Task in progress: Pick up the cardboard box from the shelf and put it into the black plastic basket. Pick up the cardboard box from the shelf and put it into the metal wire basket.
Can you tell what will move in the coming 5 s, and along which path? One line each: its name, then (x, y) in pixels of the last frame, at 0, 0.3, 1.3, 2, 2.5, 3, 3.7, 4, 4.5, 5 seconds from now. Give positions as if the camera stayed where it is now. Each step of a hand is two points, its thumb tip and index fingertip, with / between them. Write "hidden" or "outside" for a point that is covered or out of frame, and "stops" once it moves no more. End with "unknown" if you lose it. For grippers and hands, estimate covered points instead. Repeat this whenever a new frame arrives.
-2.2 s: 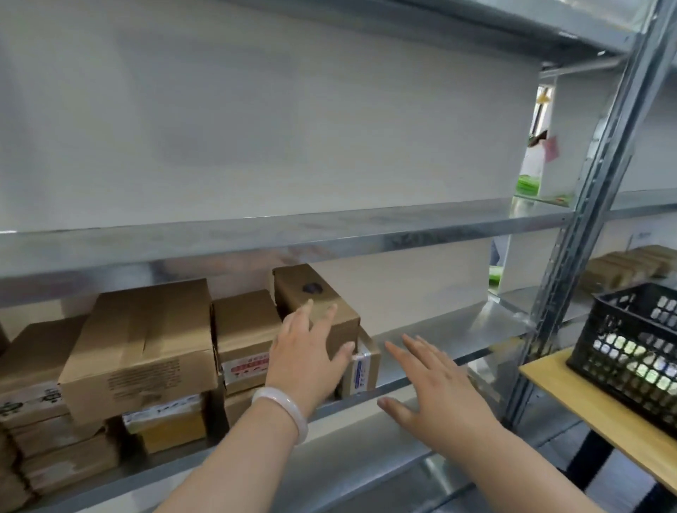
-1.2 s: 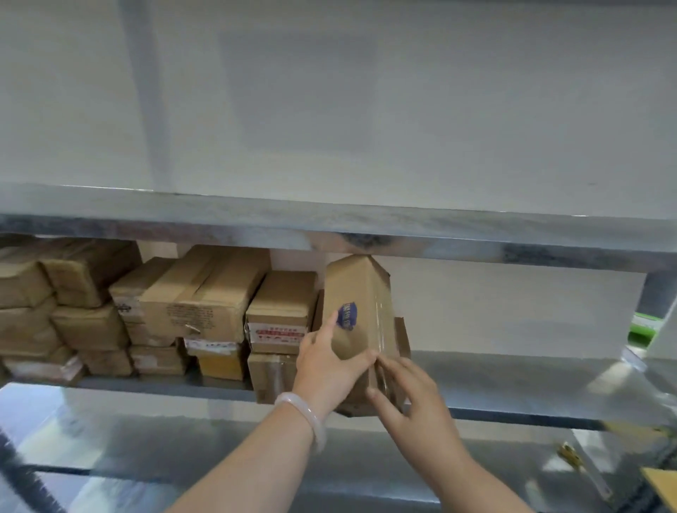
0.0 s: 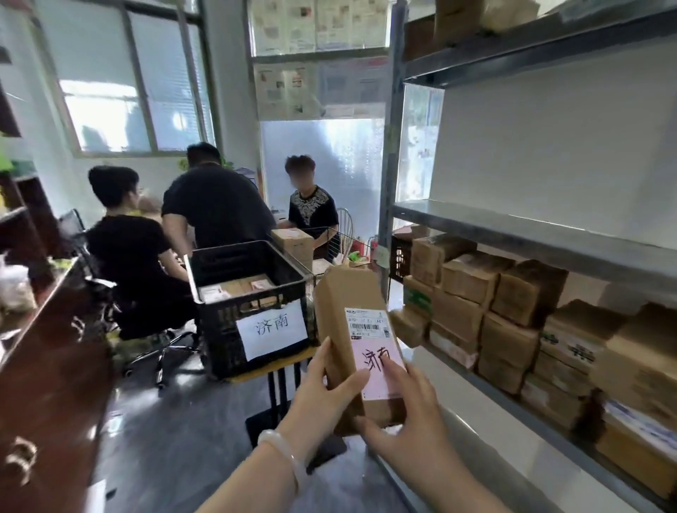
long cardboard box with round blue sticker: (360, 344) (288, 306) (219, 273) (207, 282) stops
left hand: (373, 370)/(335, 333) (268, 328)/(247, 301) (197, 263)/(186, 250) (216, 255)/(214, 241) (314, 258)/(322, 240) (522, 393)/(552, 359) outside outside outside outside
right hand: (355, 425)/(377, 356) (278, 351)/(297, 308) (210, 273)/(224, 261) (218, 276)/(227, 259) (313, 265)/(339, 251) (528, 411)/(602, 392) outside outside outside outside

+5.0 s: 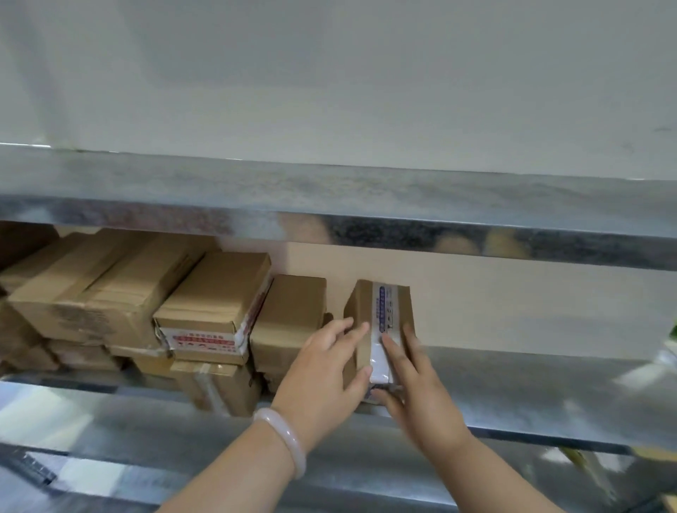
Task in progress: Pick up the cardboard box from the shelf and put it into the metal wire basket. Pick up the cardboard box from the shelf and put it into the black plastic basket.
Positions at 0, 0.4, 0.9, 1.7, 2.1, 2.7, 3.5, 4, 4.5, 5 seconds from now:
cardboard box with blue-printed white tape: (381, 333) (351, 345) outside outside outside outside outside outside outside outside
left hand: (370, 362)/(367, 315) (342, 393)/(307, 315) outside outside outside outside outside outside outside outside
right hand: (373, 388)/(383, 331) (330, 468)/(373, 372) outside outside outside outside outside outside outside outside

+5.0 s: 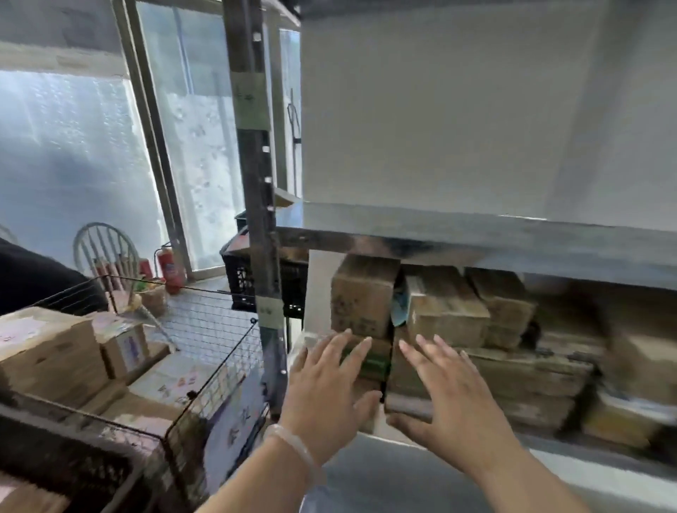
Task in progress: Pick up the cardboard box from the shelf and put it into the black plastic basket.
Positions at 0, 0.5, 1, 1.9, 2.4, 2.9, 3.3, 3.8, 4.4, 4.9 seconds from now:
left hand: (379, 387)/(368, 329) outside outside outside outside outside outside outside outside outside
right hand: (386, 409)/(404, 332) outside outside outside outside outside outside outside outside outside/(211, 484)

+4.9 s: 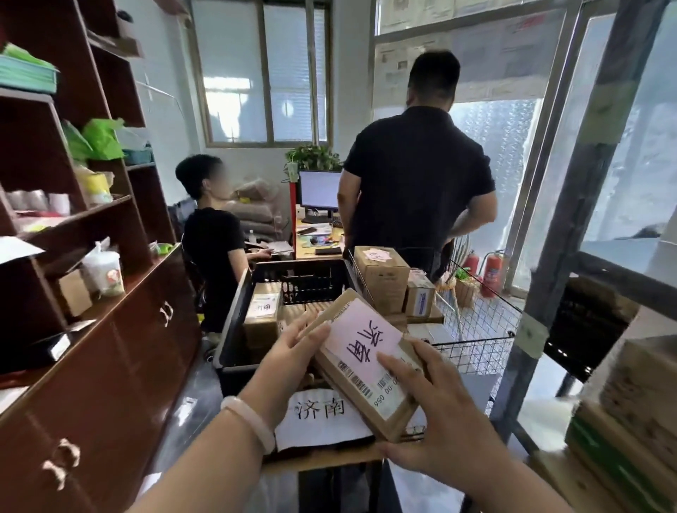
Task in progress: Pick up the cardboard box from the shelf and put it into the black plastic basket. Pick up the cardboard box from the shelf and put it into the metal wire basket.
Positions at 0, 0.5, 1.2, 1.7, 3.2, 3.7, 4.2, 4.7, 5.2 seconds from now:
small plain cardboard box: (366, 362) (341, 305) (328, 289) (328, 296) hidden hidden hidden hidden hidden
left hand: (331, 325)/(315, 308) (307, 283)/(290, 272) (283, 277)/(276, 260) (293, 282)/(292, 262) unknown
right hand: (377, 456)/(383, 355) (338, 351)/(349, 292) (306, 301)/(332, 283) (311, 305)/(333, 286) unknown

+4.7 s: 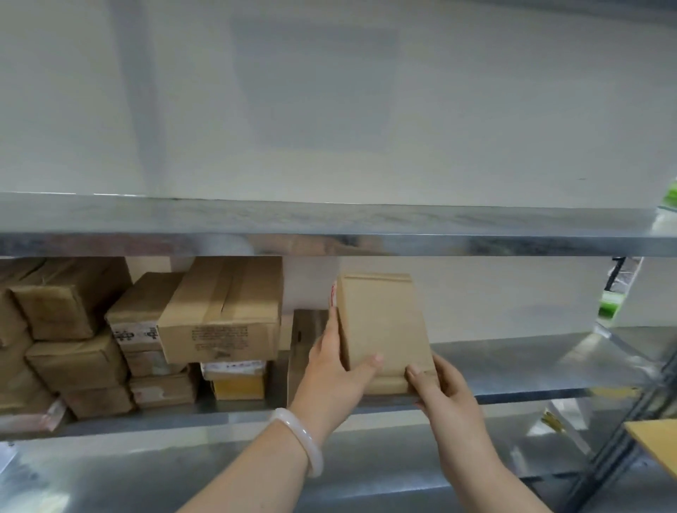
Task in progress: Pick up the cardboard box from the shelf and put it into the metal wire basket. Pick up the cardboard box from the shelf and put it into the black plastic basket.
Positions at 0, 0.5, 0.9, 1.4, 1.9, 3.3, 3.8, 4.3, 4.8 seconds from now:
cardboard box with red-printed white tape: (383, 333) (286, 397) (46, 465) outside hidden outside outside stops
left hand: (384, 352)/(338, 296) (320, 431)/(216, 367) outside unknown
right hand: (407, 365)/(413, 350) (302, 484)/(331, 370) outside/(91, 446) unknown

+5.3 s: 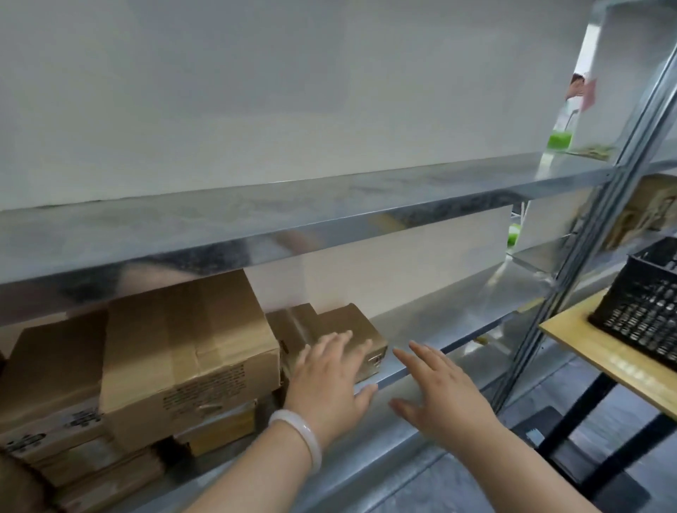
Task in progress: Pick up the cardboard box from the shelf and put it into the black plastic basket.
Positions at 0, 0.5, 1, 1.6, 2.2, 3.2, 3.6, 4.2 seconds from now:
small cardboard box with black lettering: (354, 336) (351, 336) (387, 315) (426, 331) outside hidden hidden hidden
left hand: (375, 380)/(369, 333) (360, 345)/(347, 310) (394, 324)/(367, 290) (440, 336)/(347, 308) outside unknown
right hand: (386, 398)/(392, 343) (356, 341)/(364, 319) (398, 325)/(397, 311) (457, 356)/(442, 303) outside unknown

